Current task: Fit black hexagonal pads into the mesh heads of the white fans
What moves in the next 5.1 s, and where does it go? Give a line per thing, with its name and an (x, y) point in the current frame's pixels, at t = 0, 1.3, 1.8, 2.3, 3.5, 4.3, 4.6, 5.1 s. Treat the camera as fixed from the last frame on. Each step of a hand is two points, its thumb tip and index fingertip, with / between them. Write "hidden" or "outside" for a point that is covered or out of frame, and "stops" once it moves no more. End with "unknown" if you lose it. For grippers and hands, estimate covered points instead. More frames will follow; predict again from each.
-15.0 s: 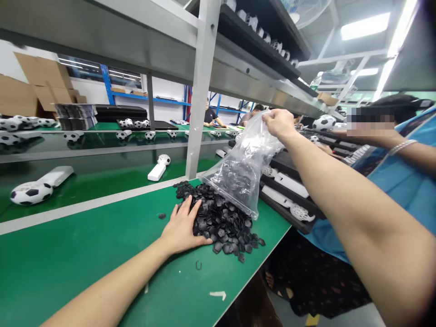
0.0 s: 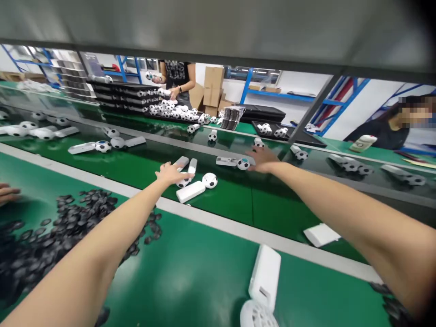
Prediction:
open-handled fan with blue disc: (184, 173) hidden hidden hidden hidden (174, 239) stops
white football-pattern fan: (235, 163) (275, 293) hidden hidden hidden (193, 249) stops
right hand: (248, 168)/(244, 152) (267, 258)/(278, 247) outside/(263, 287) unknown

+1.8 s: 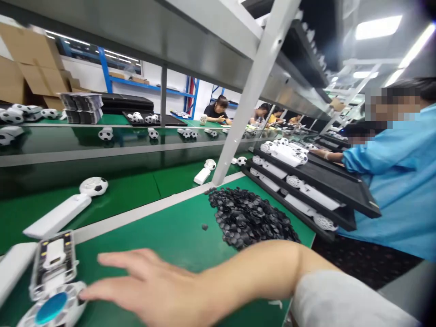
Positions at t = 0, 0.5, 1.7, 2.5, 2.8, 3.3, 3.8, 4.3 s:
pile of black pads: (252, 218) (252, 218) (269, 208) (258, 210) stops
white fan with mesh head: hidden hidden hidden (132, 299) (163, 267) (188, 259) (192, 258) (191, 257)
black hexagonal pad: hidden hidden hidden hidden (220, 230) (212, 258) (206, 260) (207, 261)
right hand: outside/(64, 278) (295, 285)/(282, 241) (256, 236)/(248, 221) (212, 236)/(206, 238) (222, 226)/(219, 231) (220, 254)/(212, 259) (208, 259)/(203, 235) (209, 259)/(202, 237)

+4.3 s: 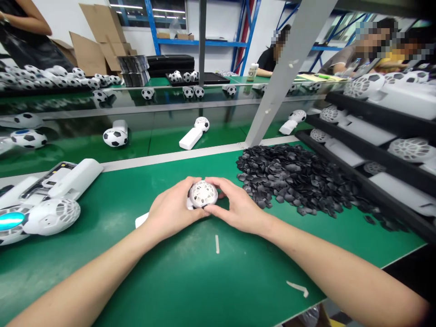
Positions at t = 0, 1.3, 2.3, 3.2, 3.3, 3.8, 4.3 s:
white fan with mesh head: (189, 200) (182, 189) (184, 189) (202, 188) (204, 190) stops
black hexagonal pad: (204, 208) (189, 200) (188, 203) hidden hidden hidden hidden
black hexagonal pad: hidden hidden hidden (220, 197) (214, 207) (206, 211) (207, 210)
left hand: (210, 209)/(204, 184) (179, 195)/(202, 177) (208, 208)/(205, 183) (200, 215)/(213, 189) (201, 216)/(215, 188) (207, 214)/(215, 186) (207, 215)/(215, 192)
right hand: (208, 207)/(203, 183) (231, 186)/(224, 185) (203, 202)/(200, 180) (224, 195)/(219, 197) (219, 205)/(214, 207) (210, 210)/(215, 213) (220, 194)/(223, 188)

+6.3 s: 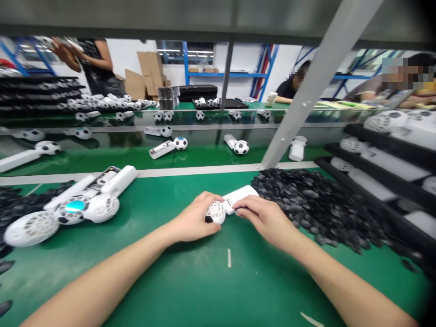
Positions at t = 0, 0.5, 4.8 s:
white fan with mesh head: (228, 205) (226, 206) (122, 162)
black hexagonal pad: (235, 211) (225, 218) hidden
right hand: (241, 211)/(234, 213) (229, 219)/(226, 221) (125, 134)/(128, 132)

